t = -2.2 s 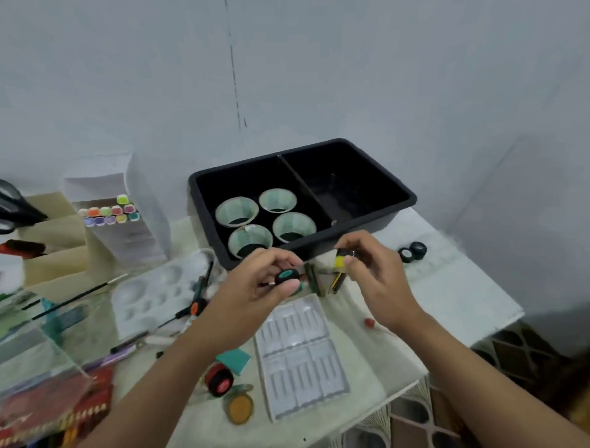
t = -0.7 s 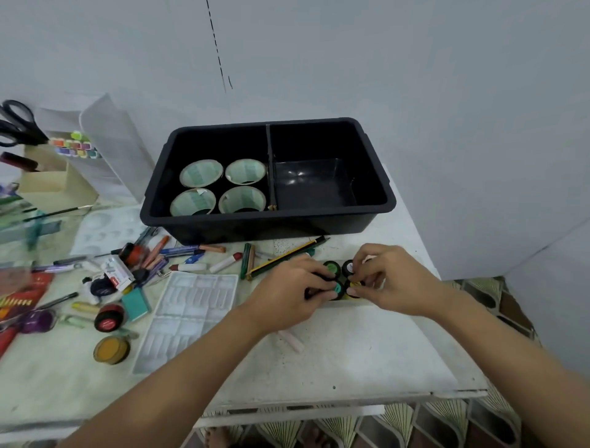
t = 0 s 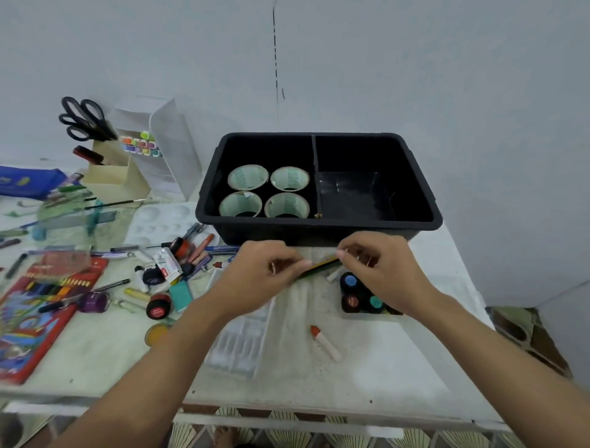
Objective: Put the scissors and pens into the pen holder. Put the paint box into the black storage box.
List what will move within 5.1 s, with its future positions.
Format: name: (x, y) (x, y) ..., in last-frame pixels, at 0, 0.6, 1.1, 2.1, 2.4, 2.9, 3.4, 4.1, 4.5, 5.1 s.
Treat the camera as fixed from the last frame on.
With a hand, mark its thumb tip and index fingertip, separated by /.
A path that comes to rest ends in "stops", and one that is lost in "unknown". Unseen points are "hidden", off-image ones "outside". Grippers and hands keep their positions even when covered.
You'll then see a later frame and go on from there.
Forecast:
red-orange oil pastel: (201, 248) (201, 248) (199, 239) (181, 263) (200, 284) (195, 289) (190, 287) (188, 289) (181, 291) (181, 291)
purple oil pastel: (200, 266) hidden hidden (225, 258) (215, 279) (201, 289) (192, 288) stops
left hand: (310, 264)/(306, 270) (164, 266)/(182, 262) (196, 242)/(199, 241) (197, 257)/(197, 254) (218, 277)/(217, 269) (211, 299)/(220, 278) (209, 295)/(205, 306) (214, 298)/(217, 294) (204, 248)/(203, 248) (214, 251)/(215, 247)
right hand: (339, 253)/(338, 255) (196, 269)/(196, 270) (196, 271)/(196, 265) (243, 265)/(235, 259) (227, 286)/(230, 272) (209, 298)/(210, 277) (204, 298)/(215, 279) (215, 297)/(221, 295) (251, 252)/(248, 252) (251, 246)/(256, 249)

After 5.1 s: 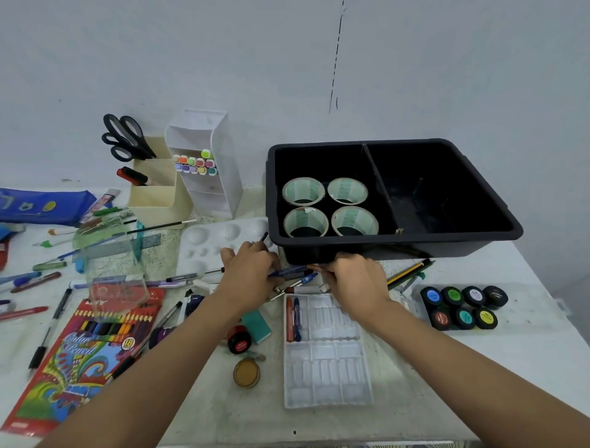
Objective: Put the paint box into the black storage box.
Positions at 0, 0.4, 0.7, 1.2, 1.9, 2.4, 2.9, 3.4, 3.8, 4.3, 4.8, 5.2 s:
blue oil pastel: (289, 272) (293, 271) (292, 273) (291, 281) (308, 321) (307, 325) (307, 325) (308, 332) stops
peach oil pastel: (314, 267) (314, 266) (318, 266) (326, 284) (323, 326) (313, 324) (315, 327) stops
dark green oil pastel: (354, 277) (354, 277) (354, 277) (354, 277) (354, 277) (354, 277) (354, 277) (354, 277) (354, 277) (354, 287) stops
left hand: (281, 272)/(280, 267) (290, 267)/(284, 268) (287, 270)/(284, 268) (298, 272)/(293, 272) (313, 324)/(312, 293) (311, 330)/(301, 316) (312, 331)/(307, 312) (338, 290)/(343, 280) (357, 285)/(358, 284) (356, 274)/(348, 274) (345, 277)/(349, 269) (349, 282)/(346, 275)
right hand: (322, 264)/(322, 267) (323, 266)/(325, 265) (326, 265)/(322, 264) (333, 278)/(326, 280) (320, 310)/(321, 311) (308, 306)/(310, 306) (309, 327)/(318, 325) (370, 288)/(369, 287) (383, 296)/(382, 294) (368, 278)/(369, 281) (357, 284)/(368, 290) (355, 285)/(368, 288)

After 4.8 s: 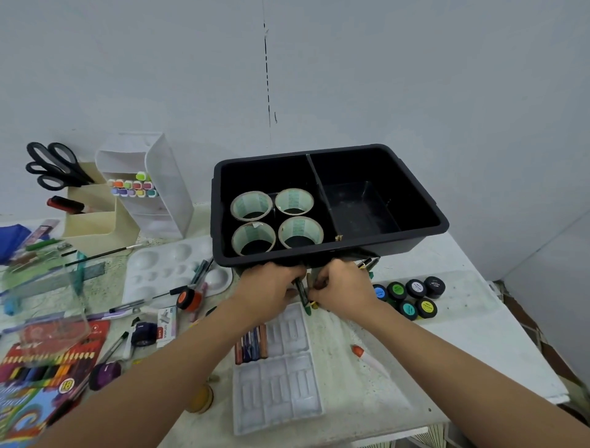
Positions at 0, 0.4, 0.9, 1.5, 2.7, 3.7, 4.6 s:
dark green oil pastel: (302, 296) (303, 293) (280, 292) (261, 327) (269, 324) (270, 328) (271, 331)
ochre brown oil pastel: (305, 285) (302, 285) (298, 285) (280, 318) (279, 340) (276, 327) (280, 332)
left hand: (296, 285)/(300, 277) (301, 290)/(299, 282) (270, 292)/(263, 295) (260, 334)/(246, 337) (279, 349)/(277, 331) (267, 327)/(271, 309) (239, 292)/(239, 291)
right hand: (308, 291)/(319, 295) (306, 291)/(318, 293) (305, 289)/(312, 293) (280, 316)/(274, 291) (271, 329)/(274, 326) (283, 310)/(281, 310) (303, 283)/(296, 283)

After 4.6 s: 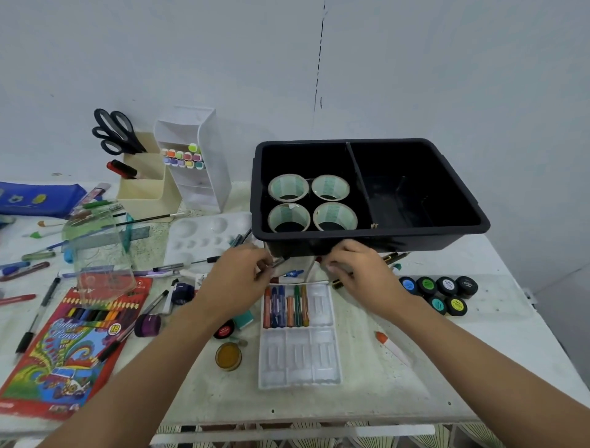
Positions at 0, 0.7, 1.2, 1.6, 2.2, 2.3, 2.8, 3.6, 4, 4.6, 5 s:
black oil pastel: (274, 265) (311, 304) (312, 307) (313, 307) (312, 306) (311, 307) stops
grey oil pastel: hidden (325, 304) (321, 308) (321, 307) (321, 314) (321, 317) (318, 312) (314, 305) stops
pale green pen: (189, 329) (189, 329) (189, 329) (189, 329) (189, 329) (189, 329) (189, 329) (189, 329) (189, 329) (191, 322) (193, 295)
left hand: (272, 267)/(272, 266) (321, 308)/(315, 282) (317, 313)/(312, 304) (317, 312)/(312, 300) (311, 311)/(311, 299) (309, 313)/(306, 306) (182, 271)/(170, 282) (131, 293)/(124, 296) (152, 328)/(163, 311) (151, 319)/(158, 305) (156, 316)/(159, 303)
right hand: (333, 266)/(326, 266) (323, 285)/(324, 286) (320, 302)/(315, 295) (322, 315)/(326, 307) (314, 297)/(315, 296) (315, 297)/(316, 293) (268, 282)/(269, 285) (184, 321)/(182, 318) (186, 313)/(182, 315) (181, 326)/(192, 326) (177, 279)/(181, 282)

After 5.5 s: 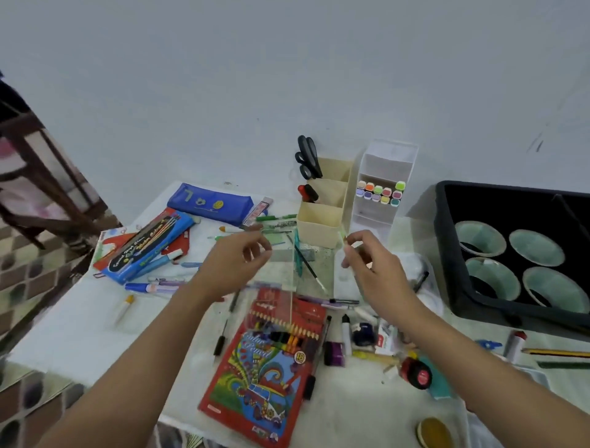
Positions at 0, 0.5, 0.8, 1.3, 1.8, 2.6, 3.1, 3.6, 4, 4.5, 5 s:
pale green pen: (346, 245) (249, 215) (238, 203) (254, 170) (262, 184) (203, 180) hidden hidden hidden hidden hidden
blue pencil pouch: (210, 204) (210, 204) (209, 201) (216, 189) (222, 192) (212, 171) (211, 203) (204, 204) stops
white crayon with green tip: (229, 236) (229, 236) (229, 236) (229, 236) (229, 236) (229, 236) (229, 236) (229, 236) (228, 237) (237, 226) (232, 258)
left hand: (269, 252)/(269, 252) (209, 211)/(212, 200) (212, 203)/(215, 207) (200, 171)/(199, 168) (185, 191)/(205, 172) (176, 177)/(187, 154) (162, 205)/(184, 206) (183, 220)/(185, 222) (192, 272)/(194, 269) (190, 272)/(193, 270) (190, 268)/(197, 264)
right hand: (346, 245)/(343, 249) (238, 219)/(241, 213) (228, 217)/(236, 207) (238, 172)/(244, 187) (244, 189)/(250, 178) (193, 179)/(190, 177) (217, 241)/(212, 238) (226, 262)/(220, 257) (229, 240)/(224, 232) (220, 221)/(223, 220) (219, 246)/(223, 242)

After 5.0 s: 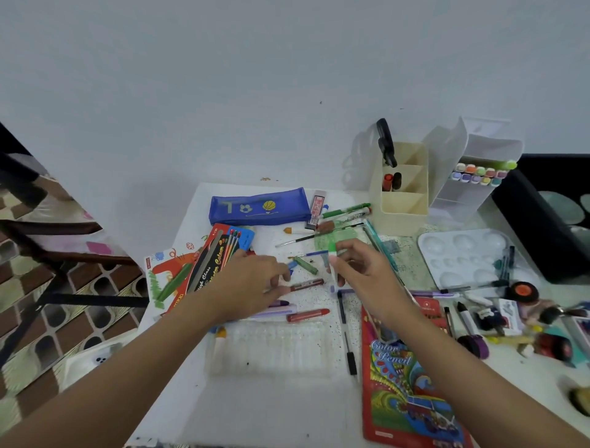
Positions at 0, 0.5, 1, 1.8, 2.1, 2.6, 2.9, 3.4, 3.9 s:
white crayon with green tip: (334, 265) (338, 298) (319, 335) (281, 335) (264, 351) (259, 346) (261, 348) (259, 358) (260, 354)
white crayon with blue tip: (283, 276) (287, 269) (288, 335) (250, 350) (247, 359) (247, 352) (245, 353) (249, 353) (250, 351)
left hand: (291, 285)/(291, 278) (287, 268)/(292, 261) (285, 327)/(280, 326) (255, 342)/(251, 342) (251, 361)/(249, 338) (244, 364)/(246, 330) (242, 364)/(240, 333) (248, 370)/(245, 331) (251, 366)/(248, 335)
right hand: (332, 255)/(331, 250) (340, 296)/(339, 278) (317, 332)/(325, 323) (274, 336)/(280, 328) (251, 349)/(259, 338) (245, 338)/(247, 327) (248, 339)/(252, 332) (242, 349)/(248, 355) (254, 358)/(262, 352)

